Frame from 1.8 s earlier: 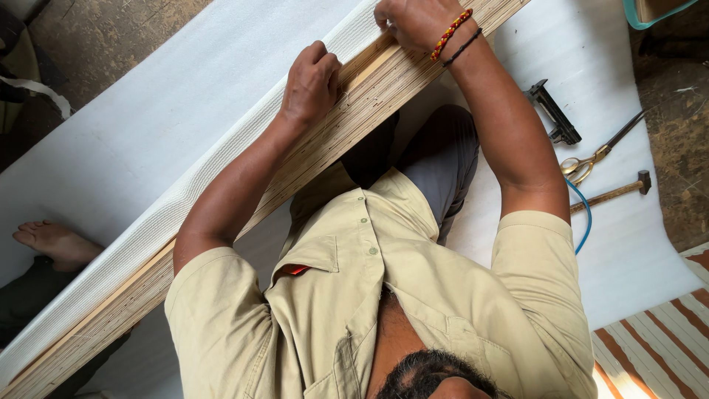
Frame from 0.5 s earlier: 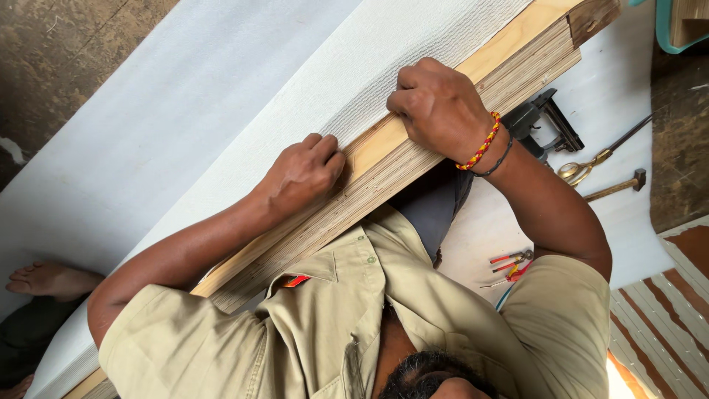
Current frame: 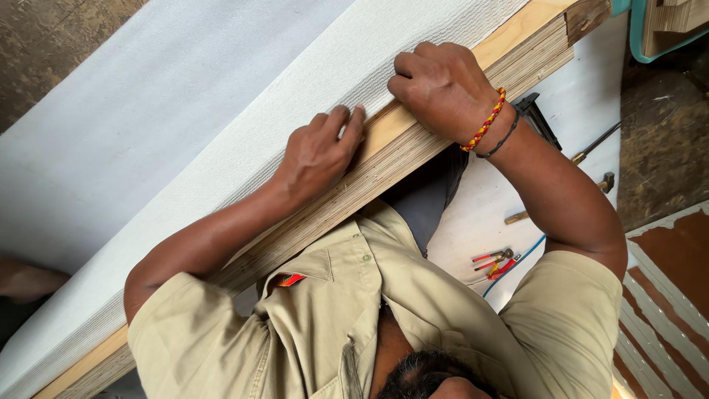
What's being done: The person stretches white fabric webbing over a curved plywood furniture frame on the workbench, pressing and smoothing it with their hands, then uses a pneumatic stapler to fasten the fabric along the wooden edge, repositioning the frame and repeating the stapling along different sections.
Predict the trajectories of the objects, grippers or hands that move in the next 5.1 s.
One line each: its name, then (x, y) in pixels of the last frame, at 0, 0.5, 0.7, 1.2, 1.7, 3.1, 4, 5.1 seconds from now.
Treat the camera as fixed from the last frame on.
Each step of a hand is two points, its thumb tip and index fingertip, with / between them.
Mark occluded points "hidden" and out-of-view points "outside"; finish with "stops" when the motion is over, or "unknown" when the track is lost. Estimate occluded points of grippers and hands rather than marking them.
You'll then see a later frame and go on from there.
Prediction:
white ribbed fabric: (282, 116) (281, 114) (314, 74) (376, 60) outside (340, 40) (333, 50) (372, 36)
curved plywood frame: (354, 183) (356, 184) (362, 174) (388, 149) (394, 143) (429, 110) stops
left hand: (355, 138)/(356, 107) (366, 138)/(370, 124) (367, 144)/(362, 138) outside (393, 93)/(420, 49) (394, 137)/(428, 56) (394, 128)/(422, 47) (390, 103)/(378, 105)
right hand: (408, 90)/(413, 92) (409, 85)/(407, 89) (411, 87)/(410, 91) (408, 99)/(416, 103) (405, 105)/(415, 111) (453, 87)/(452, 81) (428, 98)/(434, 99) (417, 94)/(420, 94)

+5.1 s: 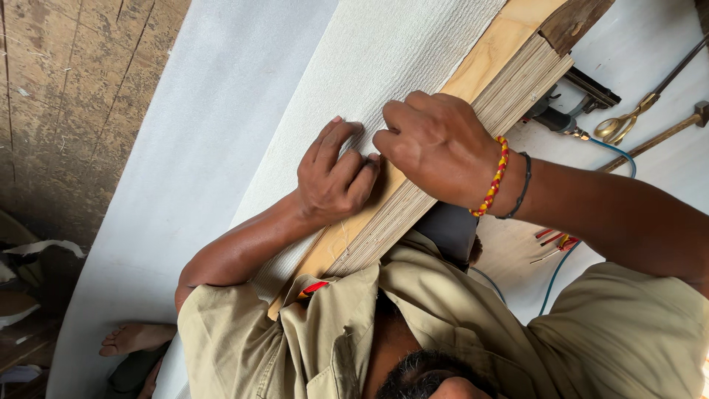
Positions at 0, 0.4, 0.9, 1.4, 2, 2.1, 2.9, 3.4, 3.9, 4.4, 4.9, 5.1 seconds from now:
white ribbed fabric: (332, 100) (340, 97) (344, 102) (335, 115) (373, 63) (375, 66) (363, 85) (363, 53) (309, 120) (291, 151) (288, 158) (287, 160)
pneumatic stapler: (567, 105) (567, 105) (567, 105) (567, 105) (567, 105) (567, 105) (576, 106) (566, 105) outside (501, 97) (438, 94) (424, 97)
left hand: (376, 153)/(362, 161) (370, 174)/(368, 163) (376, 178)/(378, 161) outside (363, 150)/(380, 96) (366, 156)/(383, 105) (386, 163)/(415, 131) (386, 159)/(417, 127) (402, 160)/(426, 126) (395, 157)/(416, 94) (398, 158)/(419, 106) (397, 159)/(420, 106)
right hand: (396, 147)/(399, 147) (378, 210)/(388, 157) (373, 222)/(393, 172) (369, 219)/(393, 171) (373, 220)/(399, 176) (374, 222)/(398, 177) (576, 105)/(565, 112) (578, 85)/(566, 85) outside (463, 139)/(487, 105) (406, 139)/(419, 76) (404, 145)/(409, 84)

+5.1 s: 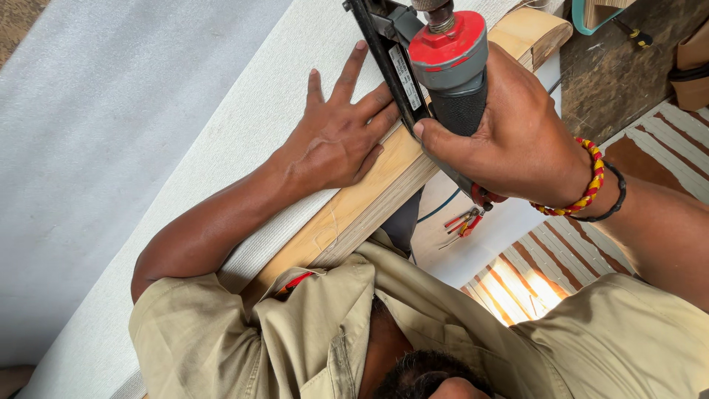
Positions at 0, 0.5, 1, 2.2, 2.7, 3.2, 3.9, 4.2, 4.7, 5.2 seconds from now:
white ribbed fabric: (255, 139) (252, 139) (249, 140) (299, 133) (247, 141) (195, 277) (179, 293) (172, 320) (134, 350) (140, 336)
pneumatic stapler: (438, 89) (441, 100) (417, 104) (443, 129) stops
left hand: (374, 148)/(404, 99) (378, 146)/(415, 87) (378, 151)/(405, 100) (302, 80)/(300, 29) (269, 67)/(256, 37) (303, 172)/(289, 163) (273, 163)/(266, 165) (244, 195)/(235, 197) (206, 252)/(194, 260) (209, 253)/(208, 254)
right hand: (427, 131)/(443, 73) (424, 152)/(435, 102) (410, 154)/(411, 96) (482, 135)/(453, 117) (438, 148)/(445, 141) (335, 146)/(331, 143) (306, 152)/(311, 163) (312, 147)/(317, 156) (334, 118)/(330, 128) (333, 119)/(327, 129)

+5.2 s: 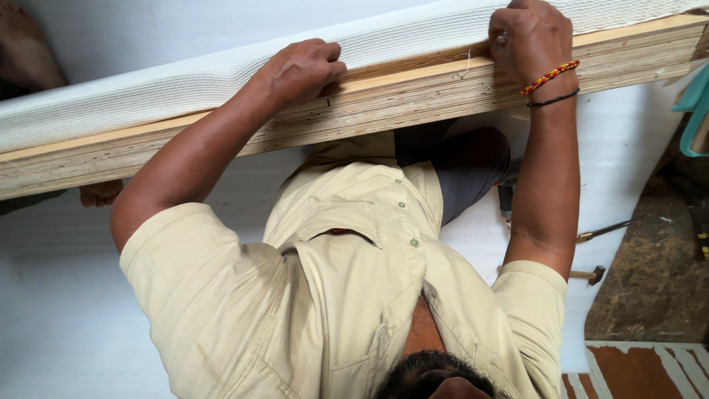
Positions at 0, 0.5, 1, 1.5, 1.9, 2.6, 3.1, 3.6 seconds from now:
white ribbed fabric: (233, 75) (266, 59) (393, 39) (436, 33) (452, 28) (422, 41) (394, 64) (401, 15)
pneumatic stapler: (505, 197) (505, 197) (505, 197) (505, 197) (505, 197) (505, 197) (505, 197) (517, 185)
left hand: (329, 76)/(328, 76) (351, 76)/(354, 64) outside outside outside (489, 46)/(525, 20) (484, 69)/(530, 43) (480, 68)/(523, 55)
right hand: (508, 37)/(499, 40) (492, 40)/(489, 43) (491, 45)/(490, 41) (499, 50)/(499, 50) (502, 51)/(504, 51) (496, 57)/(503, 62) (520, 95)/(522, 81) (528, 182)/(509, 176)

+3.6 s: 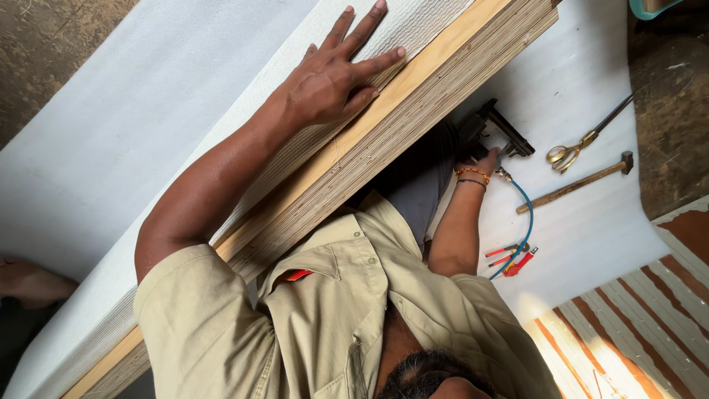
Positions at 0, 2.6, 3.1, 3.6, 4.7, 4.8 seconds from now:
white ribbed fabric: (260, 100) hidden (196, 177) (196, 183) (205, 174) (204, 175)
pneumatic stapler: (491, 133) hidden hidden hidden (472, 165) (464, 171)

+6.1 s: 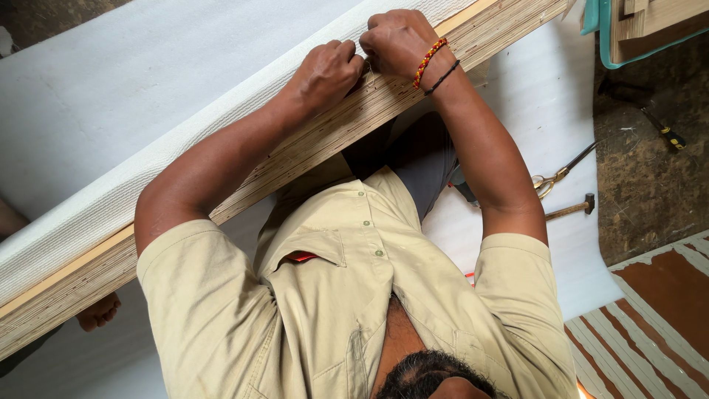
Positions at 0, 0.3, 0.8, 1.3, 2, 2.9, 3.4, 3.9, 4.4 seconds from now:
white ribbed fabric: (233, 105) (232, 109) (280, 93) (264, 96) (311, 72) (310, 82) (299, 112) (301, 120) (270, 77)
left hand: (360, 61)/(352, 61) (358, 64)/(366, 58) (327, 13)/(331, 15) outside outside (369, 31)/(386, 15) (363, 81)/(388, 52) (369, 100)/(399, 68) (378, 95)/(407, 68)
right hand: (362, 50)/(364, 45) (363, 51)/(368, 47) (369, 44)/(366, 45) (371, 51)/(372, 54) (374, 76)/(368, 76) (370, 81)/(374, 87) (369, 89)/(372, 91) (369, 99)/(366, 98) (475, 130)/(475, 123)

